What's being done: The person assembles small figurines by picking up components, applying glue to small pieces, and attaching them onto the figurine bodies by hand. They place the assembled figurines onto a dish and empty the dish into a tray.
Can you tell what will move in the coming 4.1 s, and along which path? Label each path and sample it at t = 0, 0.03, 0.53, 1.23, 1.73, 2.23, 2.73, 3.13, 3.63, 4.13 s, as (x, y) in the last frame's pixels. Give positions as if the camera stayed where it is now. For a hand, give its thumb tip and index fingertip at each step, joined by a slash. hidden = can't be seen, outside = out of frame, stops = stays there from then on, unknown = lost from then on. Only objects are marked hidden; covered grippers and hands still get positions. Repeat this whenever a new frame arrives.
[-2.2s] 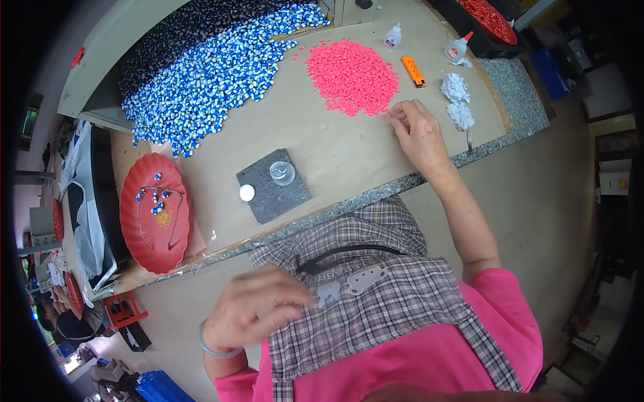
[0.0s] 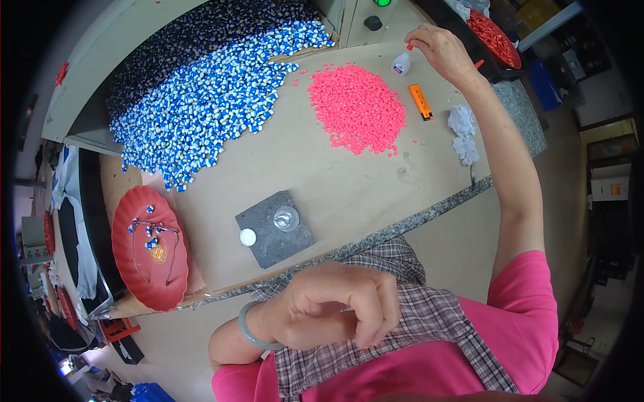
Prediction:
right hand: (415, 40)/(412, 38) (415, 40)/(412, 38) (414, 42)/(412, 40) (413, 43)/(409, 40) (416, 40)/(412, 37) (409, 49)/(405, 45) (399, 60)/(409, 50) (427, 64)/(436, 55) (423, 142)/(423, 138) (390, 161)/(389, 159)

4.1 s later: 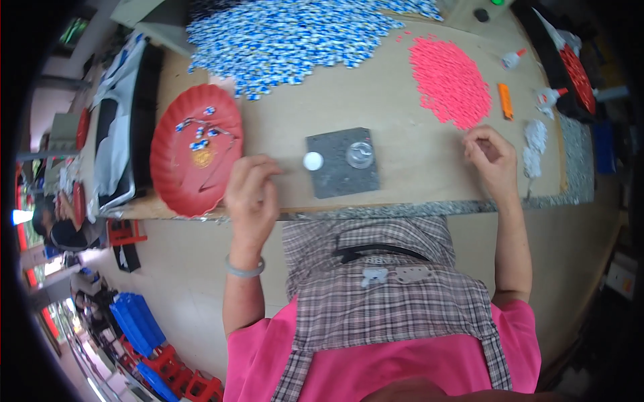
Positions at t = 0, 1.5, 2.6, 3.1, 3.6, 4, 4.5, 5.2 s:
brown-framed eyeglasses: (208, 138) (191, 106) (436, 241) (484, 313) (558, 377) hidden hidden hidden
left hand: (265, 179)/(275, 170) (164, 127)/(162, 122) (321, 266)/(314, 236) (330, 397)/(298, 354) outside unknown
right hand: (471, 142)/(470, 140) (442, 137)/(434, 124) (551, 224)/(524, 196) (555, 317)/(569, 286) (564, 317)/(581, 308) (574, 283)/(587, 271) (444, 134)/(439, 130) (429, 143)/(428, 139)

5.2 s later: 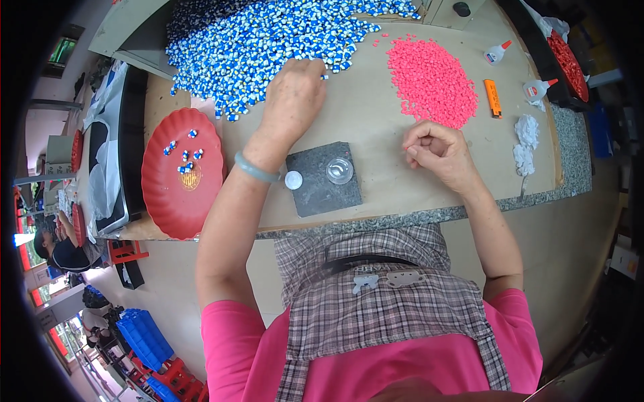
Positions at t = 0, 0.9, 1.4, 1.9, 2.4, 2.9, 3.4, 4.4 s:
blue and white figurine: (325, 75) (291, 192) (311, 203) (324, 196) (212, 190) (240, 205) (254, 199) (295, 185)
tiny pink piece: hidden hidden (371, 166) (334, 185) hidden hidden hidden hidden
batch of assembled blue and white figurines: (185, 154) (185, 154) (185, 154) (185, 154) (185, 154) (185, 154) (171, 158) (173, 158)
left hand: (322, 82)/(321, 77) (289, 200)/(289, 181) (307, 205)/(308, 191) (317, 206)/(319, 196) (215, 196)/(213, 183) (240, 209)/(239, 197) (255, 221)/(254, 208) (292, 191)/(294, 173)
right hand: (410, 150)/(408, 146) (367, 171)/(368, 164) (382, 167)/(382, 164) (370, 164)/(370, 170) (397, 167)/(400, 168) (254, 162)/(241, 158) (245, 170)/(238, 161) (385, 151)/(384, 151)

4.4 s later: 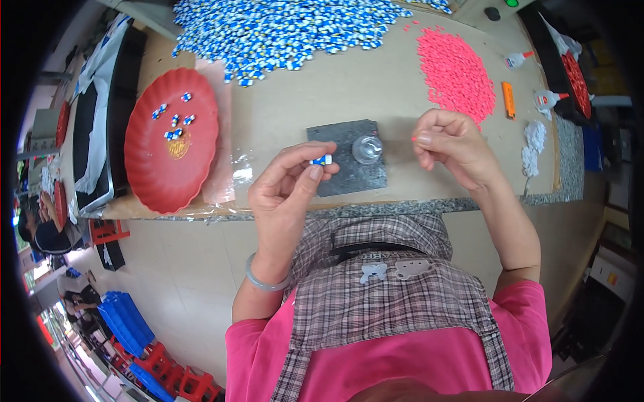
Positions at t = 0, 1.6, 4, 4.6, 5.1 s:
red scalloped dish: (172, 141) (172, 141) (172, 141) (173, 142) (167, 128)
blue and white figurine: (321, 161) (349, 166) (188, 149) (186, 150) (173, 137)
tiny pink piece: (415, 139) (390, 152) hidden hidden hidden
batch of assembled blue and white figurines: (175, 119) (175, 119) (175, 119) (184, 116) (191, 87)
left hand: (317, 167)/(322, 148) (344, 174)/(342, 158) (93, 149)/(90, 140) (120, 156)/(118, 137) (122, 175)/(126, 167)
right hand: (419, 135)/(416, 135) (392, 147)/(392, 150) (409, 94)/(392, 80) (230, 92)/(243, 87) (254, 42)/(251, 49)

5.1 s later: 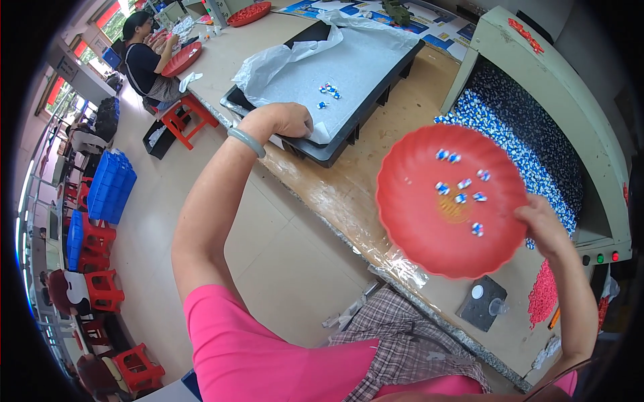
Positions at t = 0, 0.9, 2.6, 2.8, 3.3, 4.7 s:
red scalloped dish: (452, 201) (289, 47) (454, 221) stops
white paper tray liner: (327, 75) (301, 101) (405, 97) stops
batch of assembled blue and white figurines: (463, 182) (263, 105) hidden hidden hidden hidden
left hand: (303, 135)/(308, 132) (304, 133)/(301, 143) (527, 241)/(528, 241) (527, 241)/(529, 240) (530, 240)/(534, 241) (483, 323)/(492, 311)
right hand: (516, 209)/(506, 205) (341, 54)/(321, 9) (537, 326)/(539, 321) (529, 320)/(534, 314) (531, 314)/(535, 308) (513, 316)/(509, 311)

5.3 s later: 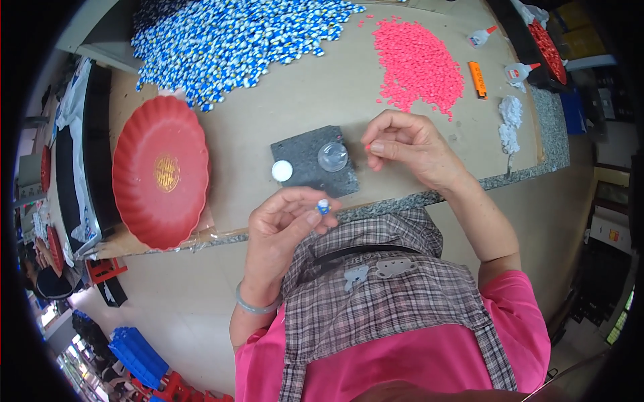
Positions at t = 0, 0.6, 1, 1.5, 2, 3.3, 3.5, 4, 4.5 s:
blue and white figurine: (324, 207) (326, 197) (328, 198) (331, 200) (332, 181) (320, 181) (263, 142) (317, 53) (311, 61)
tiny pink piece: (368, 148) (355, 153) (352, 150) (351, 154) (352, 165) (324, 177) (262, 140) hidden hidden
left hand: (315, 211)/(320, 188) (322, 206)/(325, 187) (325, 207)/(327, 188) (326, 208)/(328, 189) (330, 191)/(326, 174) (317, 190)/(311, 177) (255, 148)/(259, 135) (307, 57)/(312, 47) (303, 58)/(310, 54)
right hand: (373, 145)/(367, 143) (359, 150)/(366, 134) (355, 149)/(363, 128) (351, 154)/(364, 133) (354, 163)/(369, 141) (379, 155)/(385, 148) (399, 103)/(396, 97) (383, 110)/(387, 108) (385, 115)/(384, 112)

